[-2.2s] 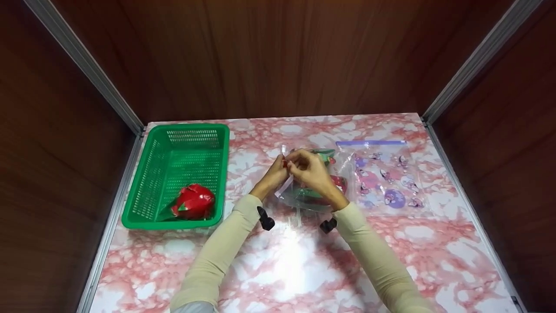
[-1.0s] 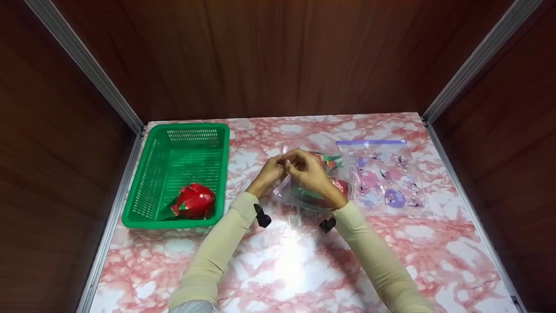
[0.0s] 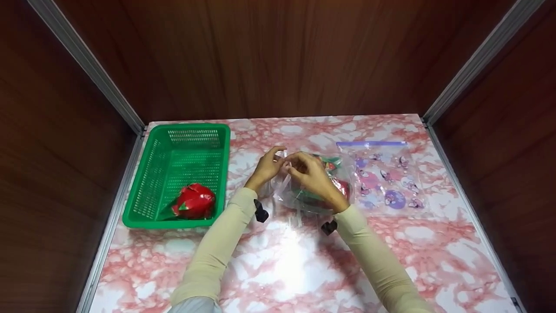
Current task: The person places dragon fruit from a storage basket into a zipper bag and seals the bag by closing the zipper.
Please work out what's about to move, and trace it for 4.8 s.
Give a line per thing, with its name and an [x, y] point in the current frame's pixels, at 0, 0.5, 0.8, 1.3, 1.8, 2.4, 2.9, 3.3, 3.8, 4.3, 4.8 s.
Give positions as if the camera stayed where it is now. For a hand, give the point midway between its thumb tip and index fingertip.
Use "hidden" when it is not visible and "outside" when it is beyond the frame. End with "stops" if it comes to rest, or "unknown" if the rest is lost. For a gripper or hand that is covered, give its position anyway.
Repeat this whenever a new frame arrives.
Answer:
clear zipper bag with two dragon fruits: [320, 179] [318, 180] [314, 179] [314, 181] [313, 179] [302, 166] [305, 159] [301, 168] stops
left hand: [289, 151] [289, 151] [288, 154] [284, 156] [278, 153] [278, 147] [273, 137] [267, 136] stops
right hand: [291, 162] [290, 170] [282, 197] [288, 205] [300, 191] [329, 167] [356, 144] [358, 140] [355, 138] [357, 139] [354, 130]

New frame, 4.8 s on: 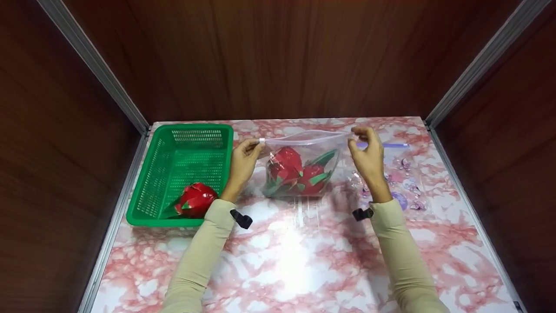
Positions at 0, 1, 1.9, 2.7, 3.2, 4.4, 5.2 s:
right hand: [356, 131] [295, 117] [268, 136] [268, 140] [272, 141] [290, 140] [303, 139]

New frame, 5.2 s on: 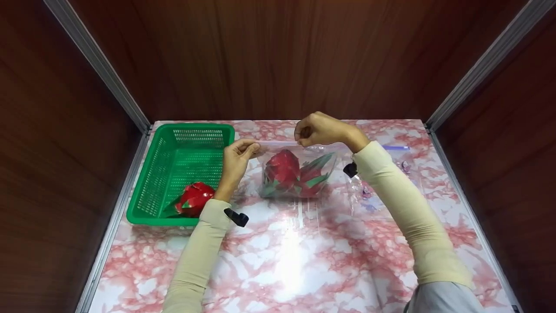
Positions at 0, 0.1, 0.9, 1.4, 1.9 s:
right hand: [304, 140] [307, 140] [318, 140] [325, 140] [333, 139]

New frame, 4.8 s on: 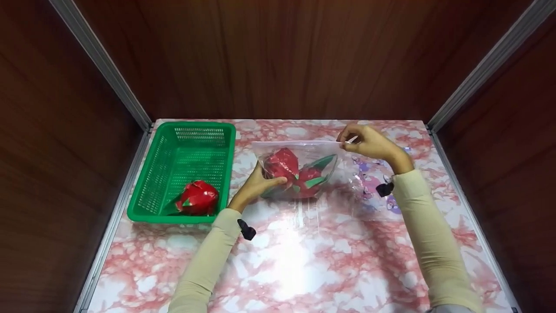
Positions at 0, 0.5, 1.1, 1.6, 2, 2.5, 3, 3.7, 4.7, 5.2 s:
clear zipper bag with two dragon fruits: [298, 170] [299, 170] [299, 171] [298, 169] [295, 166] [296, 159] [297, 155] [297, 152] [296, 146] [295, 148]
left hand: [284, 163] [282, 164] [282, 168] [279, 170] [279, 170] [277, 170] [280, 163] [280, 152] [279, 147] [277, 145]
right hand: [344, 143] [340, 163] [322, 177] [321, 180] [319, 179] [323, 171] [327, 163] [325, 157] [323, 149] [326, 148]

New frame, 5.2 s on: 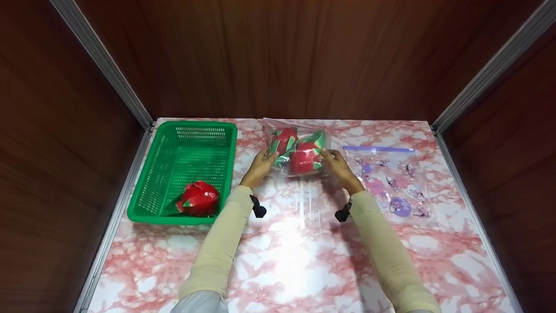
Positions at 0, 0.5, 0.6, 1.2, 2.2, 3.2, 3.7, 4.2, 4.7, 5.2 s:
purple cartoon-print zipper bag: [388, 184] [388, 184] [388, 184] [388, 184] [388, 184] [388, 184] [388, 184] [386, 184] [377, 184] [369, 190]
left hand: [279, 146] [280, 146] [280, 146] [276, 147] [281, 146] [329, 166] [336, 178] [340, 189] [340, 191] [340, 194]
right hand: [328, 149] [325, 150] [324, 150] [328, 150] [348, 152] [376, 155] [395, 162] [414, 175] [420, 182] [414, 182]

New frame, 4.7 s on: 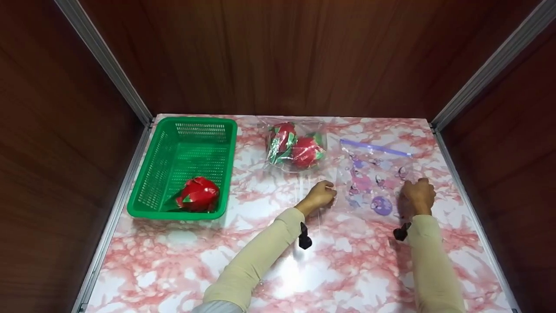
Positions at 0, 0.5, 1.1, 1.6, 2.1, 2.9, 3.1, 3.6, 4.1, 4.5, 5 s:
purple cartoon-print zipper bag: [375, 181] [367, 186] [367, 190] [369, 188] [378, 186] [370, 184] [365, 182] [358, 178] [358, 175] [349, 169] [339, 165]
left hand: [339, 188] [339, 190] [333, 191] [331, 188] [336, 186] [331, 170] [326, 165] [318, 158] [316, 160] [311, 149] [303, 150]
right hand: [418, 179] [413, 180] [410, 182] [414, 172] [427, 167] [423, 157] [420, 155] [412, 153] [414, 148] [404, 146] [390, 140]

